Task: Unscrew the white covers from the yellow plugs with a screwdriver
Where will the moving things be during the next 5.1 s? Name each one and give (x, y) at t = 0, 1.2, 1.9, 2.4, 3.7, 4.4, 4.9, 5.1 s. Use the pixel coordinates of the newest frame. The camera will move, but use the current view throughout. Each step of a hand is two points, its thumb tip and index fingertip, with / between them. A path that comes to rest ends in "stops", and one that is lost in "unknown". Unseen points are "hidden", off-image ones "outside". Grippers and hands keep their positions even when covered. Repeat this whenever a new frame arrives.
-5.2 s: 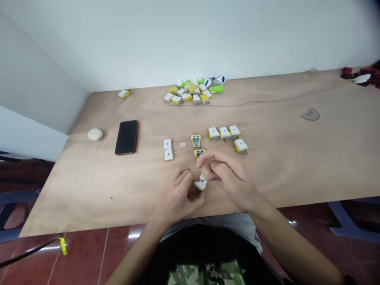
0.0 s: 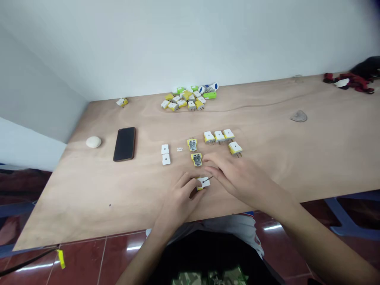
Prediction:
purple-handled screwdriver: (213, 176) (212, 176) (216, 171) (242, 157) (215, 163) (171, 175) (166, 179) (166, 175)
yellow plug body: (202, 185) (202, 185) (202, 185) (202, 185) (201, 185) (207, 211) (207, 216) (206, 215)
white plug cover: (204, 182) (204, 182) (204, 182) (203, 182) (207, 160) (167, 171) (163, 174) (163, 170)
left hand: (203, 188)/(201, 191) (203, 188)/(203, 193) (203, 188)/(202, 193) (200, 190)/(204, 190) (199, 191)/(201, 181) (207, 220)/(208, 216) (206, 225)/(206, 221) (205, 222)/(205, 219)
right hand: (211, 169)/(205, 164) (212, 171)/(199, 165) (211, 170)/(200, 165) (231, 155)/(234, 158) (209, 163)/(208, 159) (171, 175)/(170, 172) (164, 180)/(166, 176) (163, 175)/(166, 171)

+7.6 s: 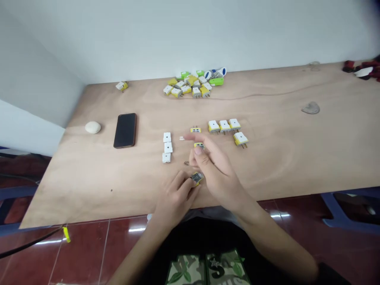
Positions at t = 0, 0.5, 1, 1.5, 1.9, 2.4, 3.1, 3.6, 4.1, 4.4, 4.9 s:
purple-handled screwdriver: (200, 164) (204, 163) (209, 167) (207, 171) (209, 170) (212, 168) (218, 168) (212, 172) (207, 178) (207, 180) (204, 177)
right hand: (196, 140)/(186, 140) (195, 132)/(190, 146) (197, 147)/(206, 156) (207, 164)/(205, 167) (210, 163)/(206, 165) (210, 162)/(209, 163) (213, 167)/(222, 176) (212, 170)/(220, 177) (224, 178)/(230, 188) (218, 181)/(226, 185) (208, 173)/(210, 178)

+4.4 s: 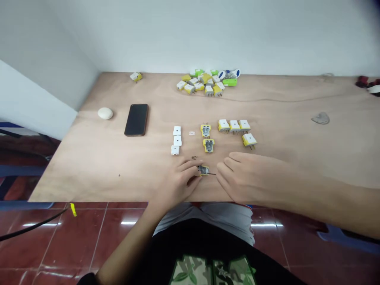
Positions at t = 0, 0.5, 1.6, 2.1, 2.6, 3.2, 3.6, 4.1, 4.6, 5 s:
purple-handled screwdriver: (214, 174) (211, 171) hidden hidden (221, 174) (204, 167) (214, 168) (215, 166) stops
right hand: (226, 175)/(232, 180) (216, 166)/(217, 172) unknown

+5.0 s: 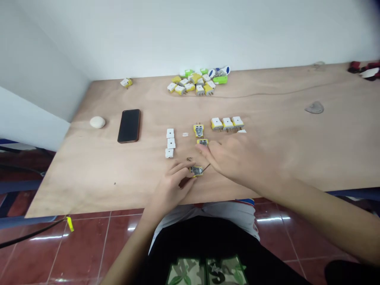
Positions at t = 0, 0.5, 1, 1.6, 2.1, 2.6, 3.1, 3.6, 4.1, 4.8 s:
purple-handled screwdriver: (209, 165) (206, 168) (211, 170) (211, 168) (228, 155) (205, 172) (203, 180) (226, 151) (208, 159) (217, 160)
right hand: (196, 149)/(214, 160) (206, 169)/(203, 173) (210, 172)/(200, 171) (209, 167)/(199, 167) (220, 159)/(221, 164) (204, 170)/(206, 176) (203, 172)/(205, 179) (220, 149)/(213, 154) (221, 141)/(222, 160) (212, 159)/(205, 157)

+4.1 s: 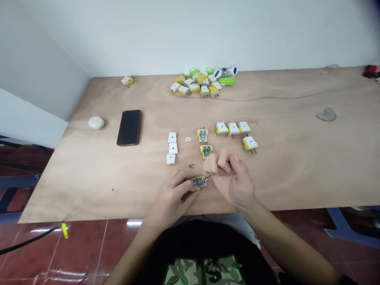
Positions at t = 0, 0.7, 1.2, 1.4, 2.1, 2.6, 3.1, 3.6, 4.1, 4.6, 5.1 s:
purple-handled screwdriver: (215, 173) (224, 173) (217, 175) (225, 173) (209, 182) (208, 174) (195, 166) (197, 167) (204, 172) (206, 174) (215, 167)
small white cord clamp: (205, 181) (205, 181) (205, 181) (206, 181) (204, 181) (202, 172) (191, 164) stops
left hand: (198, 190)/(199, 193) (198, 190)/(200, 193) (198, 190)/(199, 192) (198, 190)/(199, 192) (198, 190)/(200, 185) (199, 192)/(200, 182) (189, 168)/(193, 169) (189, 169)/(192, 171) (189, 167)/(191, 171) (188, 168)/(194, 165) (183, 166)/(192, 166)
right hand: (231, 155)/(229, 174) (219, 171)/(211, 169) (222, 177)/(207, 169) (228, 173)/(217, 161) (207, 181)/(209, 186) (208, 173)/(205, 177) (198, 165)/(195, 172) (198, 166)/(198, 172) (202, 167)/(198, 172) (201, 167)/(198, 173) (207, 162)/(203, 169)

